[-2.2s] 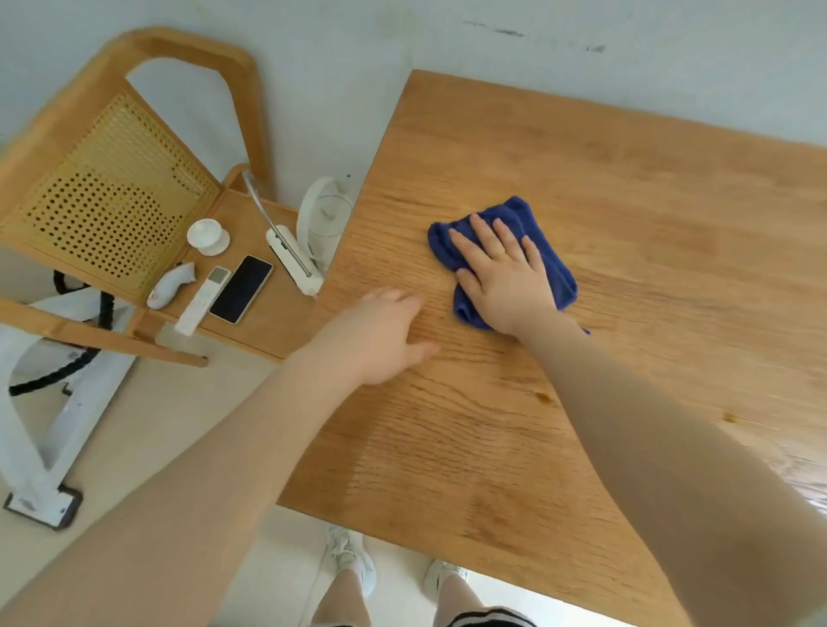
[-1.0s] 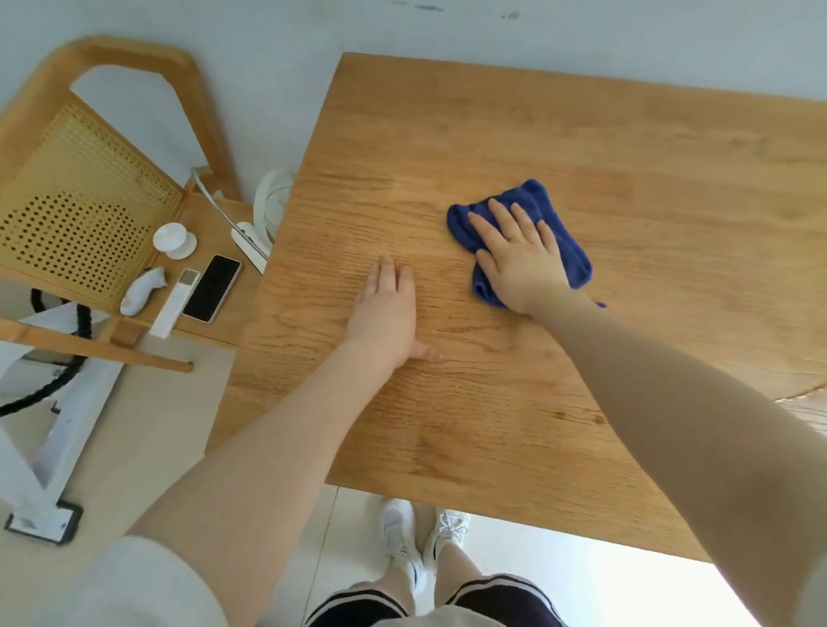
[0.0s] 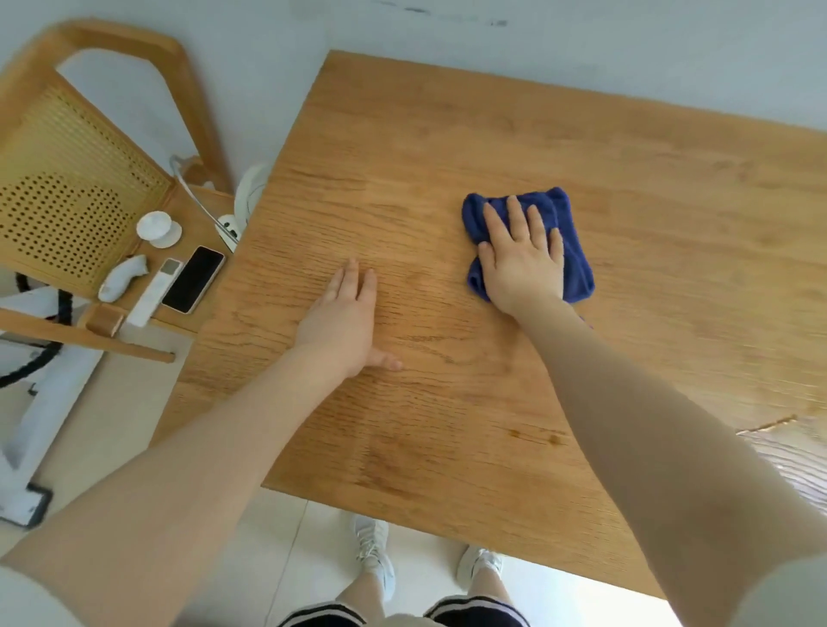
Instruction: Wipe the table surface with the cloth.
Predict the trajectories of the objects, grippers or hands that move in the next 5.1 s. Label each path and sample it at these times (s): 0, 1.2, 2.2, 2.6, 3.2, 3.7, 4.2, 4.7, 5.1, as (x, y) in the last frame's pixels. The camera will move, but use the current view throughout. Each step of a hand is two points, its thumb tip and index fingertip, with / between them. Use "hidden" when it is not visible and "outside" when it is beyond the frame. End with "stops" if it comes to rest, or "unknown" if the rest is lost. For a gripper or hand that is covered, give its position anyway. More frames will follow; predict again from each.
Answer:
blue cleaning cloth: (527, 246) (608, 275) (647, 274) (669, 300) (664, 277) (713, 292) (750, 289) (768, 308) (800, 376)
left hand: (405, 367)/(369, 260) (559, 385)/(513, 274) (560, 388)/(512, 273) (561, 387)/(516, 272) (565, 387)/(517, 274) (627, 321)/(606, 256) (692, 365)/(644, 272) (699, 373)/(643, 271) (697, 374)/(640, 275)
right hand: (483, 243)/(488, 207) (563, 288)/(556, 247) (600, 271)/(604, 232) (618, 291)/(629, 251) (616, 267)/(630, 228) (657, 296)/(656, 255) (707, 300)/(696, 256) (749, 331)/(706, 284) (766, 403)/(739, 351)

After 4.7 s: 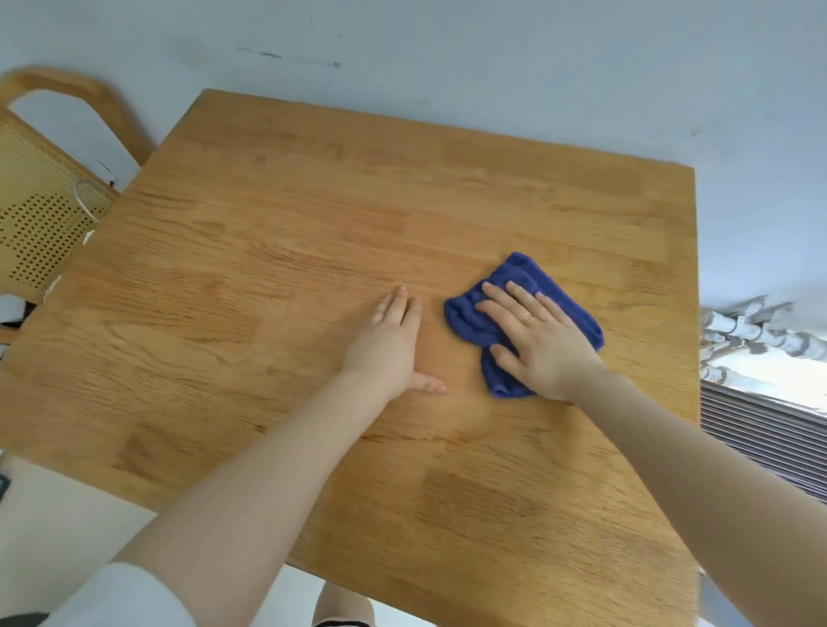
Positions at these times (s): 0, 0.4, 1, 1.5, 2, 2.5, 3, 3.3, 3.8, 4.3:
blue cleaning cloth: (522, 324) (542, 390) (558, 421) (624, 426) (642, 446) (633, 503) (573, 480) (536, 485) (493, 488) (463, 491)
left hand: (449, 384)/(416, 286) (449, 385)/(413, 290) (450, 385)/(440, 292) (515, 429)/(488, 324) (529, 460)/(486, 328) (516, 498)/(473, 405) (423, 537)/(318, 464) (417, 540)/(306, 451) (418, 539)/(310, 446) (344, 512)/(316, 452)
right hand: (493, 345)/(482, 301) (502, 414)/(501, 365) (520, 436)/(511, 384) (588, 441)/(574, 390) (625, 478)/(599, 427) (610, 542)/(573, 466) (519, 502)/(512, 446) (495, 515)/(479, 469) (454, 516)/(434, 460) (411, 513)/(409, 455)

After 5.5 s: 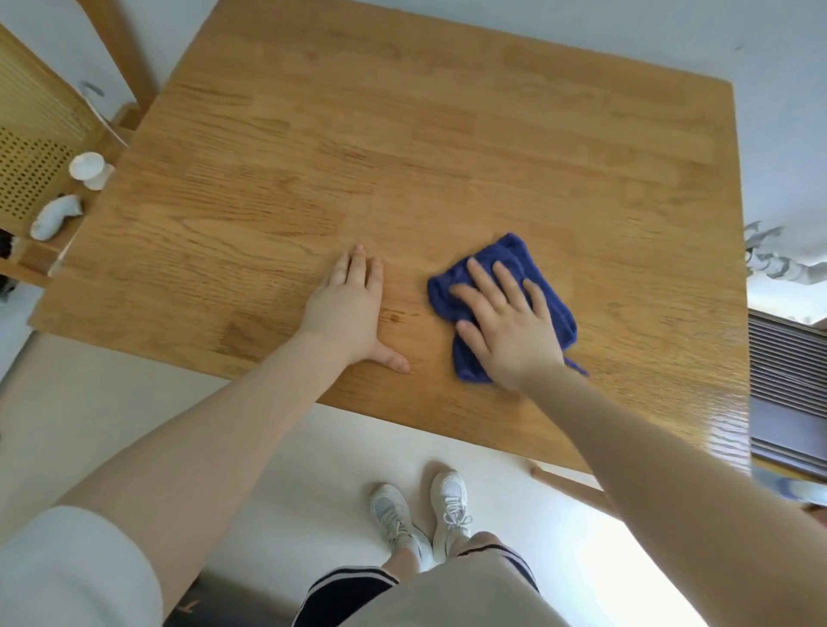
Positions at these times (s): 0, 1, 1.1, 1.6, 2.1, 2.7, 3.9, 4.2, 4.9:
blue cleaning cloth: (501, 308) (458, 321) (462, 269) (398, 286) (342, 268) (320, 242) (211, 214) (127, 272) (231, 278)
left hand: (413, 368)/(375, 248) (402, 372)/(343, 267) (387, 372)/(340, 263) (303, 346)/(287, 249) (254, 342)/(219, 238) (255, 341)/(216, 237) (93, 277)/(99, 213) (18, 198)/(47, 174) (102, 291)/(124, 224)
right hand: (460, 317)/(454, 285) (438, 353)/(410, 322) (424, 292)/(406, 257) (361, 310)/(347, 274) (302, 289)/(298, 250) (276, 259)/(272, 219) (159, 230)/(161, 185) (70, 288)/(92, 255) (182, 274)/(222, 237)

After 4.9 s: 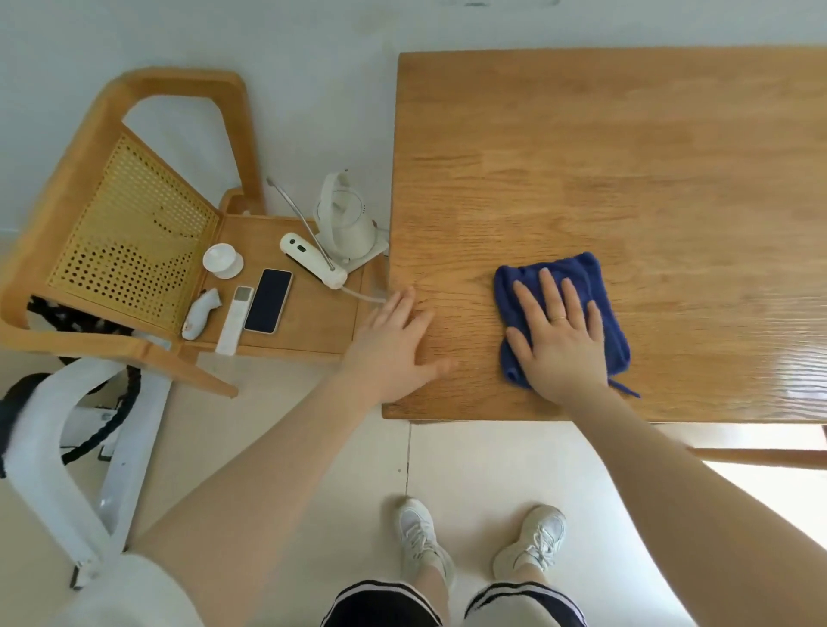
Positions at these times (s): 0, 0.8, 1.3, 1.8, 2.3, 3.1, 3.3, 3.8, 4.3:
blue cleaning cloth: (561, 321) (790, 316) outside outside (469, 261) (416, 116) (417, 95) (420, 99) (415, 111)
left hand: (456, 361)/(432, 294) (597, 365)/(561, 279) (771, 389)/(704, 291) (740, 332)/(696, 274) (355, 313)/(337, 251) (359, 117)/(362, 96) (342, 93)/(348, 78) (353, 92)/(362, 82) (360, 84)/(370, 76)
right hand: (511, 328)/(518, 285) (738, 322)/(730, 281) outside outside (481, 227)/(467, 205) (382, 120)/(390, 120) (377, 116)/(390, 132) (402, 132)/(409, 107) (388, 115)/(402, 107)

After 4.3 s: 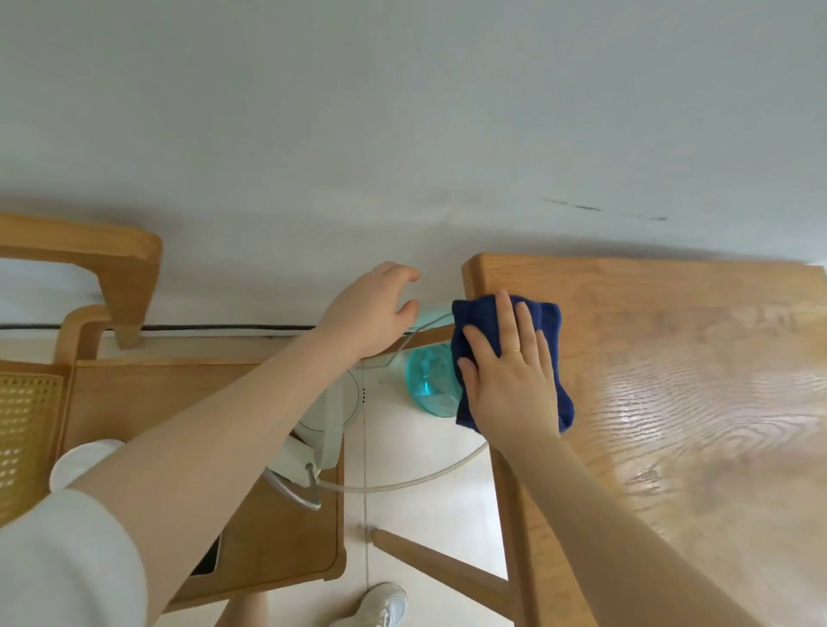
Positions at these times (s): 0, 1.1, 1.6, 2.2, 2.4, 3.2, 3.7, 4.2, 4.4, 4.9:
blue cleaning cloth: (510, 362) (539, 507) outside outside outside outside outside outside outside outside
left hand: (415, 294)/(418, 264) (523, 386)/(535, 359) (562, 486)/(541, 373) outside outside outside outside outside outside outside
right hand: (467, 359)/(472, 328) (495, 518)/(532, 446) outside/(550, 589) outside outside outside outside outside outside outside

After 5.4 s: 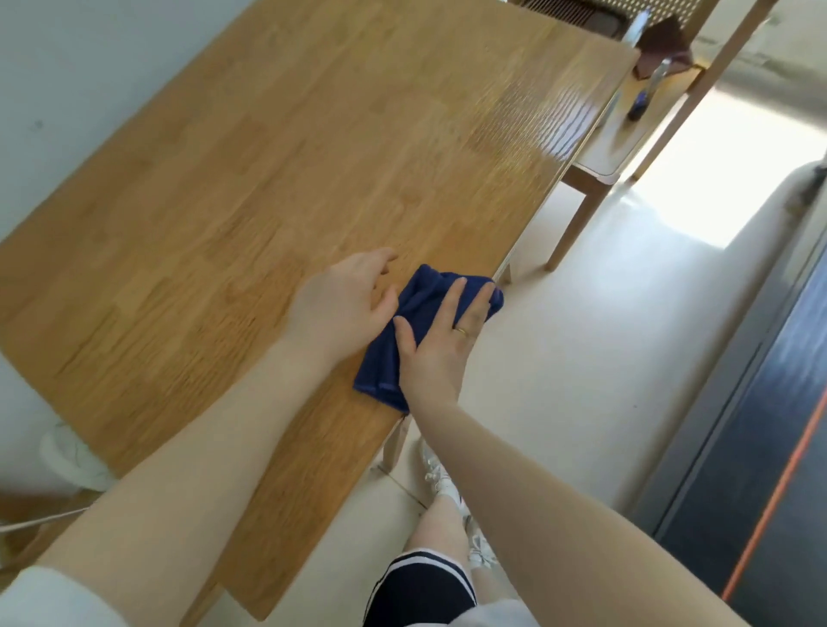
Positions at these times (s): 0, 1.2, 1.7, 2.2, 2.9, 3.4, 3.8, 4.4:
blue cleaning cloth: (423, 331) (564, 132) (575, 119) (597, 94) (552, 40) (521, 36) (524, 37) (445, 10)
left hand: (396, 276)/(399, 238) (485, 242)/(483, 137) (538, 142)/(500, 109) (556, 71)/(525, 34) (533, 80)/(480, 15) (538, 77)/(464, 1) (535, 71)/(447, 25) (445, 13)/(415, 12)
right hand: (398, 311)/(462, 276) (546, 107)/(605, 82) (547, 110)/(594, 75) (565, 92)/(600, 52) (528, 45)/outside (501, 28)/(476, 3) (502, 33)/(477, 12) (423, 3)/outside

